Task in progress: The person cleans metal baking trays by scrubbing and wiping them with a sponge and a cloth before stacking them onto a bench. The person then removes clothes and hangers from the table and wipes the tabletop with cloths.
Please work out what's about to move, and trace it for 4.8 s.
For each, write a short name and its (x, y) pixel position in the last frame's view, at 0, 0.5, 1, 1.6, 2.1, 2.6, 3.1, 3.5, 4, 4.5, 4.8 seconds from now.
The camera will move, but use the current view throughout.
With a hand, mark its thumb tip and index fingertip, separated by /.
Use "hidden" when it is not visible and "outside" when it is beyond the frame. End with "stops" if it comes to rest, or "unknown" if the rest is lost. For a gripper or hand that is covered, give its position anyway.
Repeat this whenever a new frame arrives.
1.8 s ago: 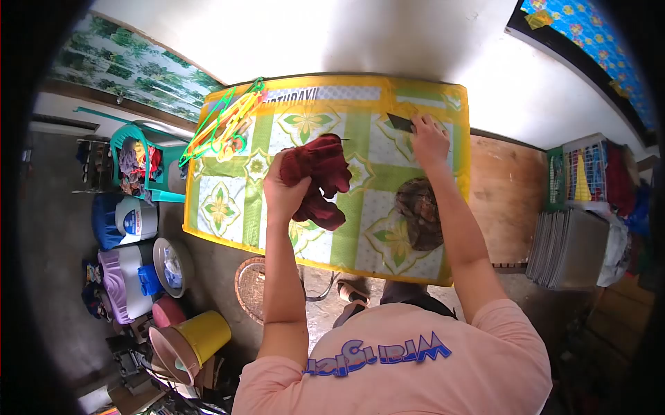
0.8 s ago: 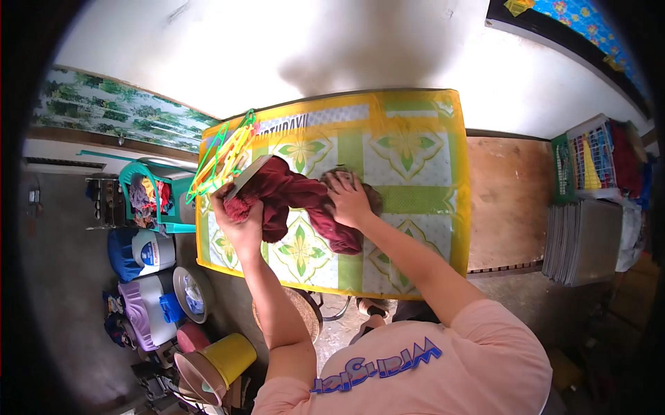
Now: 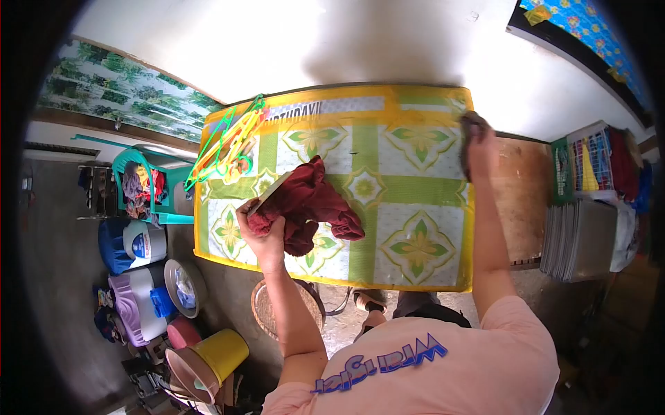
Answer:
maroon garment: (306, 204) (319, 198) (322, 198) (327, 197) (336, 191) (341, 188) (339, 189) (340, 196) (336, 208) (291, 251) (296, 246)
brown patterned wiping rag: (472, 143) (327, 129) (462, 105) (444, 156) (477, 108) (326, 119) (493, 134) (307, 134) (495, 136) (281, 188) (359, 103)
black smartphone: (270, 191) (285, 198) (282, 201) (288, 192) (328, 181) (331, 192) (328, 191) (328, 201) (327, 210) (298, 208) (277, 207)
left hand: (279, 216)/(255, 201) (302, 212)/(282, 198) (306, 211)/(285, 198) (311, 208)/(291, 194) (333, 205)/(319, 186) (338, 207)/(323, 192) (337, 206)/(322, 193) (340, 217)/(323, 204) (334, 230)/(318, 216) (275, 265)/(263, 246) (281, 268)/(269, 252)
right hand: (473, 127)/(479, 123) (306, 140)/(309, 120) (455, 95)/(468, 90) (442, 170)/(436, 156) (481, 121)/(483, 96) (314, 125)/(309, 116) (501, 121)/(505, 118) (302, 142)/(292, 134) (498, 124)/(500, 114) (283, 201)/(269, 196) (361, 105)/(355, 97)

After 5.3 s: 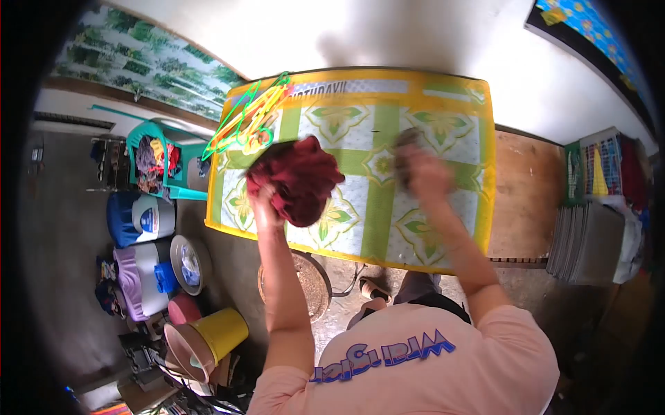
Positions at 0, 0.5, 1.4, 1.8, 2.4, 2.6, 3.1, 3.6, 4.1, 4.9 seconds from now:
maroon garment: (297, 178) (330, 135) (335, 189) (295, 241) (242, 238) (266, 222) (347, 147) (403, 114) stops
brown patterned wiping rag: (412, 158) (480, 154) (461, 105) (355, 89) (358, 216) (353, 175) (465, 83) (487, 236) (480, 84) (479, 185)
black smartphone: (258, 162) (317, 90) (308, 160) (261, 217) (202, 216) (228, 193) (338, 99) (398, 92) (413, 99) (413, 99)
left hand: (274, 185)/(266, 163) (306, 128)/(303, 109) (311, 189)/(305, 166) (265, 248)/(261, 225) (210, 251)/(214, 222) (232, 229)/(233, 205) (331, 126)/(325, 108) (401, 100)/(390, 86) (413, 126)/(393, 91) (387, 289)/(378, 272)
right hand: (417, 168)/(412, 155) (474, 163)/(480, 147) (470, 118)/(476, 99) (342, 106)/(336, 91) (368, 215)/(356, 206) (349, 204)/(334, 189) (462, 95)/(465, 80) (501, 259)/(494, 237) (483, 103)/(481, 81) (473, 206)/(476, 184)

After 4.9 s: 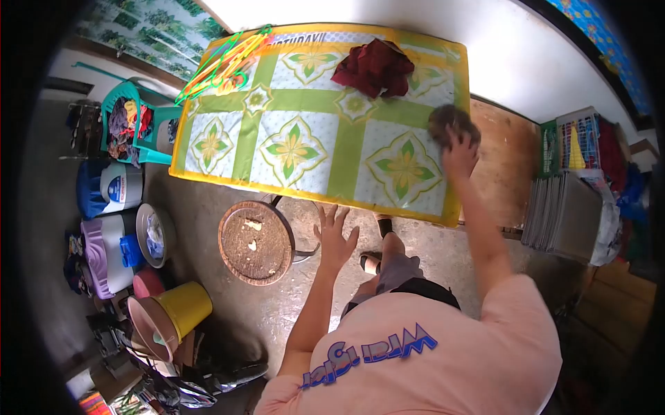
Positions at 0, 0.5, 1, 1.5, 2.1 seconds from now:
brown patterned wiping rag: (453, 128) (414, 149) (252, 165) (225, 120) (380, 196)
left hand: (355, 230)/(345, 209) (291, 253)/(281, 243) (304, 242)/(297, 233) (281, 250)/(273, 244) (295, 267)/(289, 258)
right hand: (447, 148)/(450, 127) (401, 165)/(412, 143) (260, 188)/(253, 177) (223, 139)/(219, 130) (397, 215)/(386, 206)

